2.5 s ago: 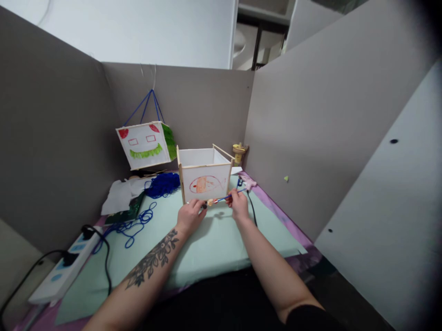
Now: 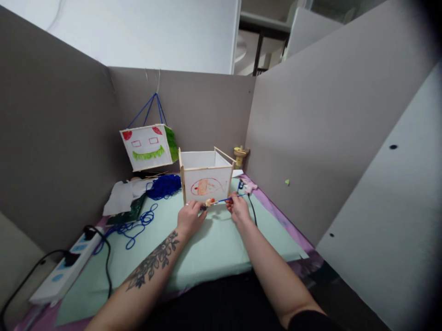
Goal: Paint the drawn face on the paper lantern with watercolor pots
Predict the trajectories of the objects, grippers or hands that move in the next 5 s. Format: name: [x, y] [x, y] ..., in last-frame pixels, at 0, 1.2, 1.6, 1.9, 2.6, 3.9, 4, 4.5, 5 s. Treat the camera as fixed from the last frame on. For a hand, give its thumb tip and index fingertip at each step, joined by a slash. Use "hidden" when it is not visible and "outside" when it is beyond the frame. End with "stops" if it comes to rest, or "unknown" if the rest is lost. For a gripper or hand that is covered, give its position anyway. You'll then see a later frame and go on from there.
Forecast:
blue paintbrush: [226, 200] [223, 194] [223, 193] [225, 195] [223, 194] [221, 206] stops
strip of watercolor pots: [209, 203] [215, 219] [214, 218] [214, 219] [214, 219] [210, 212] stops
left hand: [204, 210]/[203, 207] [211, 223]/[209, 221] [211, 223]/[209, 221] [211, 224]/[209, 221] [211, 223]/[209, 221] [206, 217]/[204, 215] stops
right hand: [233, 190]/[231, 197] [223, 196]/[221, 193] [223, 197]/[219, 193] [224, 197]/[220, 193] [223, 195]/[221, 193] [221, 200]/[221, 209] stops

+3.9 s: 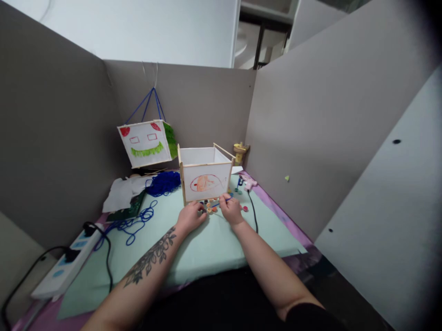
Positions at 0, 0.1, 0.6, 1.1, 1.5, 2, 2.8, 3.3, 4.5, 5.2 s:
blue paintbrush: [220, 202] [220, 202] [221, 202] [220, 204] [219, 204] [218, 204] [218, 204] [218, 204] [227, 193] [222, 195]
right hand: [221, 197]/[220, 205] [220, 196]/[220, 205] [222, 196]/[221, 205] [221, 196]/[220, 205] [217, 200]/[216, 206] [216, 200]/[216, 206] [216, 200]/[215, 206] [215, 200]/[214, 205] [230, 191]/[226, 194] [222, 195]/[218, 194]

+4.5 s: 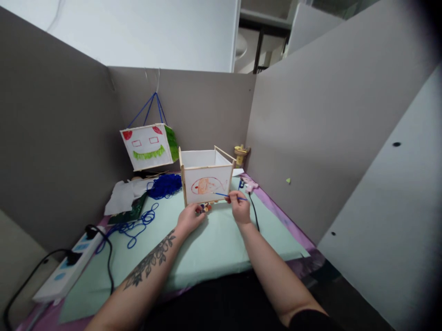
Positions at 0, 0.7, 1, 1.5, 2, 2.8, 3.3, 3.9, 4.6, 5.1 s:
right hand: [231, 193]/[228, 197] [223, 198]/[219, 197] [223, 198]/[218, 196] [222, 197]/[218, 195] [224, 194]/[221, 192] [223, 198]/[218, 194] [223, 197]/[218, 194] [224, 199]/[218, 197] [226, 201]/[219, 199] [233, 187]/[231, 187]

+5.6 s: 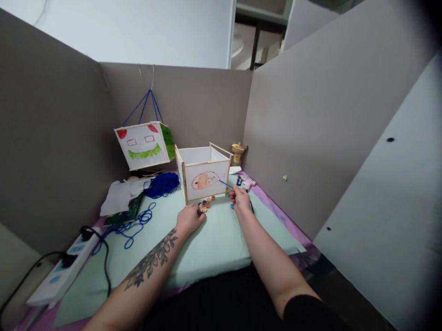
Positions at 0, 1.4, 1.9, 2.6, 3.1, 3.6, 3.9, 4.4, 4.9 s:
blue paintbrush: hidden [219, 200] [217, 202] [217, 201] [218, 200] [220, 200] [221, 201] [228, 188] [227, 185]

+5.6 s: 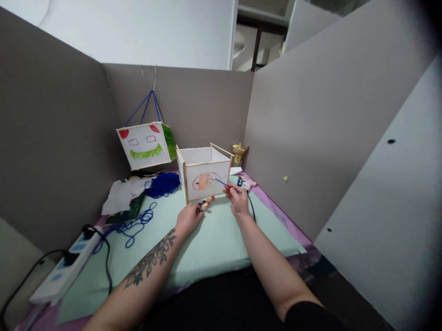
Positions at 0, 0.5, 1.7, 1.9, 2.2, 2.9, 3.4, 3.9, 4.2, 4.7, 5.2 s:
blue paintbrush: [227, 186] [225, 185] [226, 185] [226, 186] [228, 185] [227, 184] [221, 198] stops
right hand: [231, 188]/[229, 185] [228, 188]/[226, 185] [229, 187]/[227, 184] [229, 187]/[227, 184] [231, 185]/[229, 183] [233, 185]/[230, 185] [225, 194]/[221, 199] [220, 196]/[215, 199] stops

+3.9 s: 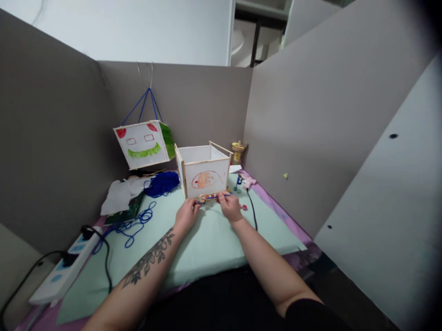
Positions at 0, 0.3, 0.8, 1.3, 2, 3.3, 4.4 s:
blue paintbrush: [218, 197] [218, 197] [217, 196] [217, 196] [218, 196] [224, 189] [226, 182]
right hand: [219, 195]/[215, 197] [218, 195]/[214, 198] [218, 195]/[214, 198] [220, 195]/[215, 199] [220, 195]/[215, 198] [234, 186]/[231, 189] [230, 185]/[228, 182]

